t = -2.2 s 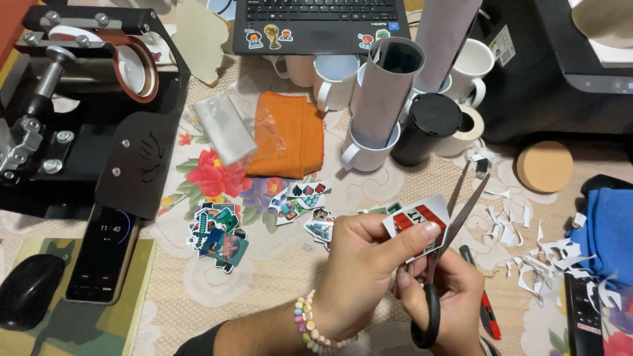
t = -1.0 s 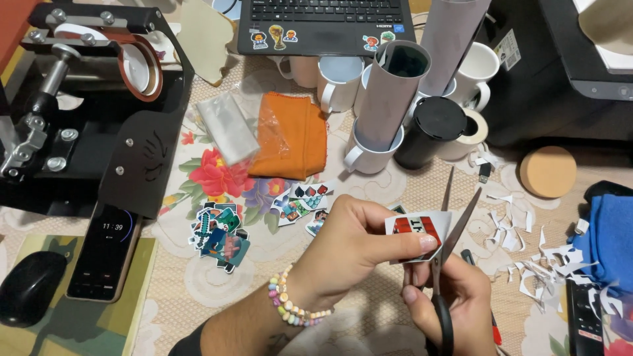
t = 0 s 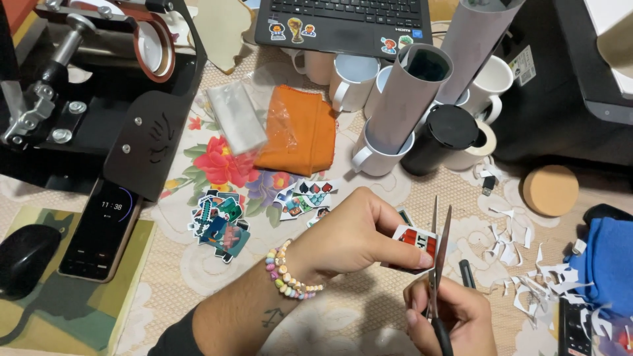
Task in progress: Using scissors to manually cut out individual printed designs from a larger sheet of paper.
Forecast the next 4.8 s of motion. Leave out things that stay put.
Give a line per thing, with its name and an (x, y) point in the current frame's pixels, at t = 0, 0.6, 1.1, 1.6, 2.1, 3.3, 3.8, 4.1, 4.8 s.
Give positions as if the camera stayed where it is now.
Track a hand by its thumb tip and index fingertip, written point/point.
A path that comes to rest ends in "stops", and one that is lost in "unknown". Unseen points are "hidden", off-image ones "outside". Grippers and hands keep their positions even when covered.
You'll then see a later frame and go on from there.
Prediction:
black-handled scissors: (434, 284) (435, 274) (435, 275) (438, 277) (455, 272) (456, 269) (451, 274) (448, 272) (453, 265)
red TNT block sticker: (414, 247) (410, 248) (411, 252) (415, 256) (443, 246) (434, 237) (420, 238) (416, 236) (434, 224)
left hand: (431, 264)/(392, 267) (430, 264)/(414, 270) (431, 271)/(424, 277) (432, 274)/(427, 273) (458, 255)/(432, 278) (453, 254)/(441, 271) (433, 255)/(423, 251) (430, 254)/(420, 253) (450, 227)/(445, 240)
right hand: (404, 308)/(421, 316) (406, 300)/(423, 306) (405, 296)/(417, 301) (407, 296)/(417, 297) (422, 281)/(427, 256) (426, 291)/(439, 293) (421, 299)/(436, 302) (419, 300)/(435, 303) (420, 286)/(433, 289)

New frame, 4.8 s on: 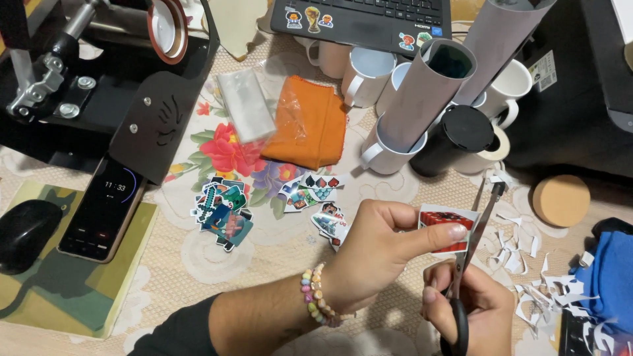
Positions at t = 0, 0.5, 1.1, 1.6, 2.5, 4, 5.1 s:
black-handled scissors: (459, 271) (458, 273) (459, 276) (462, 279) (449, 287) (456, 278) (458, 278)
red TNT block sticker: (445, 228) (443, 239) (447, 243) (450, 249) (424, 251) (446, 240) (448, 247)
left hand: (462, 232)/(456, 245) (465, 241)/(437, 276) (465, 247)/(448, 267) (466, 253)/(464, 255) (442, 265)/(432, 269) (458, 246)/(450, 252) (464, 250)/(453, 265)
right hand: (423, 290)/(437, 294) (422, 289)/(434, 293) (425, 288)/(435, 292) (428, 287)/(436, 290) (420, 309)/(436, 316) (421, 296)/(435, 300) (422, 294)/(439, 302)

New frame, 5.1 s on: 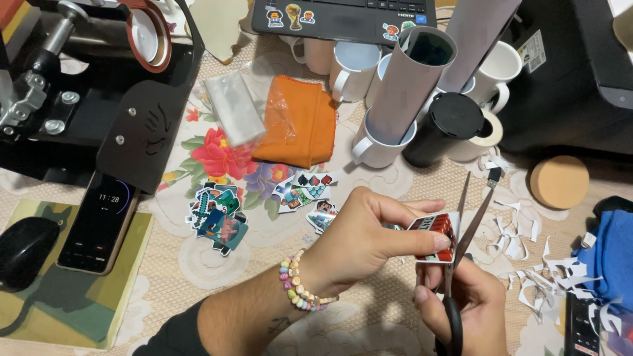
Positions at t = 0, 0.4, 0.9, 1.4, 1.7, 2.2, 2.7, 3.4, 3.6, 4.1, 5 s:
black-handled scissors: (450, 269) (449, 272) (446, 277) (453, 272) (454, 267) (454, 266) (458, 269) (459, 267) (459, 268) (458, 280) (484, 246)
red TNT block sticker: (432, 238) (431, 241) (420, 243) (432, 237) (435, 238) (435, 241) (438, 249) (436, 253) (432, 253) (421, 256) (423, 263)
left hand: (448, 241)/(437, 257) (443, 246)/(439, 253) (431, 252)/(422, 251) (439, 245)/(438, 240) (446, 236)/(442, 237) (448, 238)/(441, 245) (448, 248)/(446, 249) (446, 254)/(446, 248) (442, 253)/(437, 253) (435, 263)/(421, 269) (434, 269)/(425, 271)
right hand: (415, 287)/(433, 294) (416, 291)/(433, 297) (416, 300)/(435, 308) (419, 295)/(437, 302) (422, 289)/(437, 294) (421, 285)/(434, 292) (424, 287)/(429, 281) (425, 286)/(425, 254) (426, 291)/(434, 291) (436, 307)/(452, 316) (444, 265)/(462, 268)

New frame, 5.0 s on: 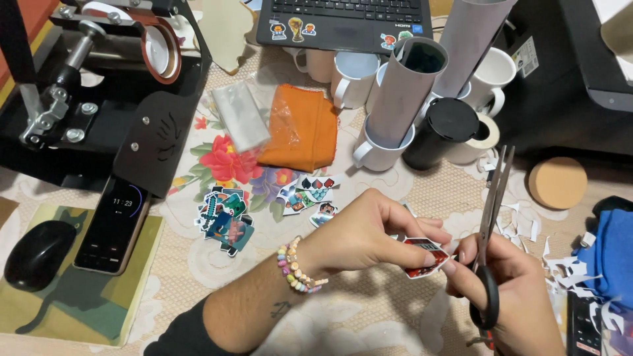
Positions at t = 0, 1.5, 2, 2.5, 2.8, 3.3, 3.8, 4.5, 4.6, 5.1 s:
black-handled scissors: (484, 242) hidden (570, 305) (554, 313) (444, 287) (407, 246) (379, 260) (433, 267) (434, 269) (415, 281)
red TNT block sticker: (424, 257) (225, 221) stops
Minecraft Steve "Nooo" sticker: (322, 216) (322, 216) (326, 216) (328, 217) (326, 221) (352, 252) (351, 257) (383, 252) (389, 249) (395, 251)
left hand: (434, 262)/(426, 265) (301, 258)/(299, 258) (337, 225)/(332, 225) (324, 219)/(327, 207) (326, 212)/(330, 205) (344, 252)/(343, 234) (350, 247)/(348, 241) (400, 254)/(387, 278) (408, 252)/(388, 277) (415, 255)/(387, 279)

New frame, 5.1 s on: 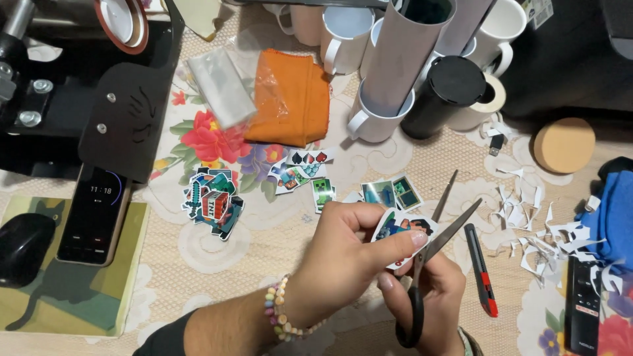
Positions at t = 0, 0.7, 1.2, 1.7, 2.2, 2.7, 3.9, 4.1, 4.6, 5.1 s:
black-handled scissors: (420, 260) (420, 260) (425, 262) (433, 275) (433, 289) (426, 293) (433, 273) (435, 277) stops
Minecraft Steve "Nooo" sticker: (405, 237) (400, 238) (405, 242) (416, 257) (417, 264) (411, 265) (423, 245) (424, 247) (426, 249) (431, 250)
left hand: (423, 236)/(394, 263) (421, 238)/(384, 264) (426, 249)/(411, 264) (437, 265)/(435, 262) (431, 281)/(420, 284) (422, 283)/(408, 281) (441, 254)/(418, 289) (441, 259)/(417, 287) (441, 264)/(426, 283) (446, 263)/(431, 282)
right hand: (385, 276)/(403, 277) (385, 271)/(404, 278) (389, 275)/(398, 264) (398, 285)/(410, 278) (399, 310)/(419, 317) (397, 317)/(416, 323) (395, 287)/(414, 298) (396, 288)/(414, 296) (400, 294)/(417, 302) (401, 298)/(417, 302)

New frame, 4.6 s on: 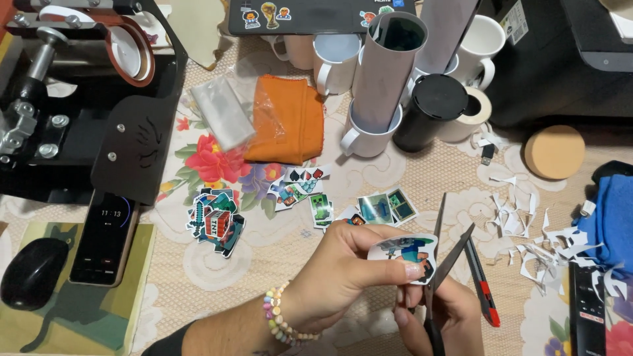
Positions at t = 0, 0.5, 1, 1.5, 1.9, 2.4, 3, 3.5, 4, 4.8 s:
black-handled scissors: (430, 289) (431, 290) (432, 291) (432, 298) (425, 301) (423, 301) (426, 296) stops
Minecraft Steve "Nooo" sticker: (405, 257) (409, 257) (411, 259) (409, 263) (404, 264) (407, 268) (407, 271) (407, 270) (409, 271) (414, 274)
left hand: (425, 271)/(412, 291) (429, 271)/(417, 289) (430, 275)/(416, 292) (421, 281)/(413, 280) (413, 284)/(407, 276) (414, 286)/(399, 282) (413, 286)/(400, 284) (419, 289)/(410, 295) (414, 262)/(416, 257) (418, 266)/(424, 257)
right hand: (394, 303)/(412, 311) (396, 308)/(413, 312) (396, 310)/(412, 311) (398, 320)/(417, 327) (395, 327)/(415, 331) (396, 316)/(409, 323) (393, 313)/(408, 319) (393, 311)/(407, 317) (394, 311)/(409, 318) (398, 307)/(407, 310)

